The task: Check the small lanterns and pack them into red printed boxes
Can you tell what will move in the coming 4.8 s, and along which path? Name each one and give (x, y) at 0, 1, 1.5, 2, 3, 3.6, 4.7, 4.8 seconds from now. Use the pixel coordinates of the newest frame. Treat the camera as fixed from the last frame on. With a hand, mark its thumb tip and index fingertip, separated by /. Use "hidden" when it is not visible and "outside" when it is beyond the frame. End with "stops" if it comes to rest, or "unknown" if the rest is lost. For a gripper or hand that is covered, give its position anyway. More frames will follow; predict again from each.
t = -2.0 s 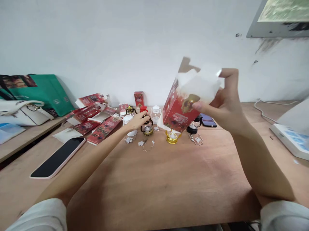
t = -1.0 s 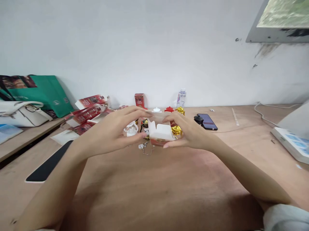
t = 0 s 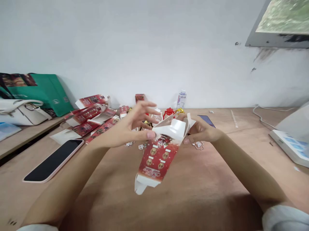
red printed box: (161, 153) (162, 133) (166, 138) (163, 139) (166, 138) (170, 135) stops
left hand: (156, 133)/(158, 109) (161, 129)/(164, 114) (162, 133)/(154, 128) (158, 126)/(167, 114) (172, 145)/(160, 128) (175, 147)/(168, 123) (175, 146)/(169, 119) (175, 146)/(169, 119)
right hand: (183, 143)/(172, 129) (172, 134)/(180, 124) (173, 136)/(180, 128) (167, 129)/(170, 126) (168, 128)/(167, 130) (173, 129)/(169, 123) (176, 126)/(171, 121) (175, 125)/(171, 119)

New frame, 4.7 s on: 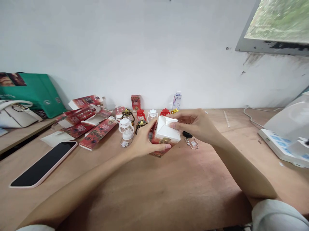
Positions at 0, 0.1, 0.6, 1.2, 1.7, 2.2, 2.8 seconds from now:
red printed box: (164, 135) (164, 135) (163, 136) (163, 137) (163, 137) (162, 138) (159, 131)
left hand: (170, 146)/(164, 120) (170, 146)/(164, 119) (171, 144)/(162, 120) (171, 144)/(163, 120) (170, 144)/(164, 120) (169, 143)/(164, 120) (166, 135)/(158, 112)
right hand: (170, 126)/(166, 121) (169, 125)/(165, 119) (168, 125)/(164, 120) (171, 117)/(165, 119) (171, 116)/(165, 118) (170, 119)/(165, 120) (170, 117)/(168, 111)

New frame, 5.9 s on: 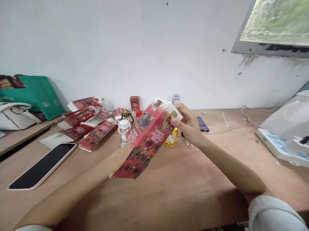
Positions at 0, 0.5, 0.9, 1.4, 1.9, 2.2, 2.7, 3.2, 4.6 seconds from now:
red printed box: (147, 137) (143, 131) (159, 125) (160, 141) (162, 144) (160, 145) (164, 148) (164, 149) (160, 151)
small gold lantern: (170, 139) (170, 139) (170, 139) (170, 139) (170, 139) (170, 139) (170, 139) hidden (164, 134)
right hand: (170, 120)/(166, 112) (178, 101)/(173, 109) unknown

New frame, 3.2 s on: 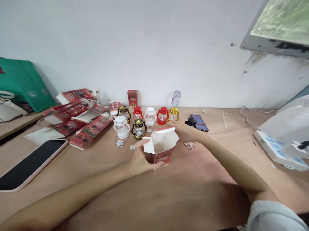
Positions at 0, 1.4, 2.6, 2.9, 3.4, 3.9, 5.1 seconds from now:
small gold lantern: hidden (162, 134) (162, 141) (164, 141) (163, 141) (163, 143) hidden
left hand: (161, 160)/(147, 139) (162, 159)/(147, 137) (162, 157)/(144, 129) (161, 157)/(157, 136) (161, 158)/(156, 124) (161, 158)/(158, 128) (162, 158)/(157, 135)

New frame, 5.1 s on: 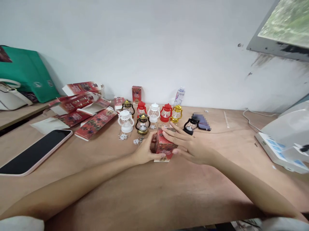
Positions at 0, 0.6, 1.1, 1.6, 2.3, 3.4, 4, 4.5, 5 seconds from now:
red printed box: (165, 145) (163, 79) (146, 95) stops
small black lantern: (191, 126) (191, 126) (191, 126) (191, 126) (192, 125) (159, 143) (164, 144) stops
left hand: (167, 155)/(162, 132) (166, 159)/(169, 147) (165, 162)/(169, 156) (165, 161)/(169, 156) (165, 158)/(170, 156) (167, 155)/(164, 142) (169, 157)/(166, 142) stops
right hand: (172, 150)/(161, 132) (167, 77)/(171, 58) (145, 90)/(147, 87) unknown

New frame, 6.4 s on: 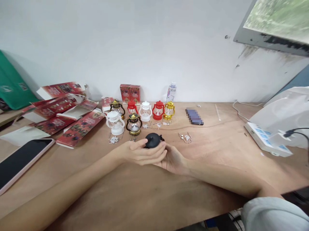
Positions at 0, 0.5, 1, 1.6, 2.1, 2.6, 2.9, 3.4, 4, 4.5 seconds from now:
small black lantern: (154, 141) (185, 126) (167, 128) (145, 131) (155, 145) (156, 144) (158, 146) stops
silver button battery: hidden hidden hidden (169, 145) (163, 125) (158, 135) (159, 139) (160, 145) hidden hidden
left hand: (153, 152)/(160, 148) (165, 177)/(170, 175) (166, 166)/(170, 166) (148, 136)/(143, 124) (162, 155)/(157, 141) (162, 154)/(159, 136) (163, 157)/(161, 141) (163, 161)/(160, 147) (162, 158)/(159, 145) (162, 158)/(159, 146)
right hand: (157, 143)/(152, 149) (176, 120)/(173, 124) unknown

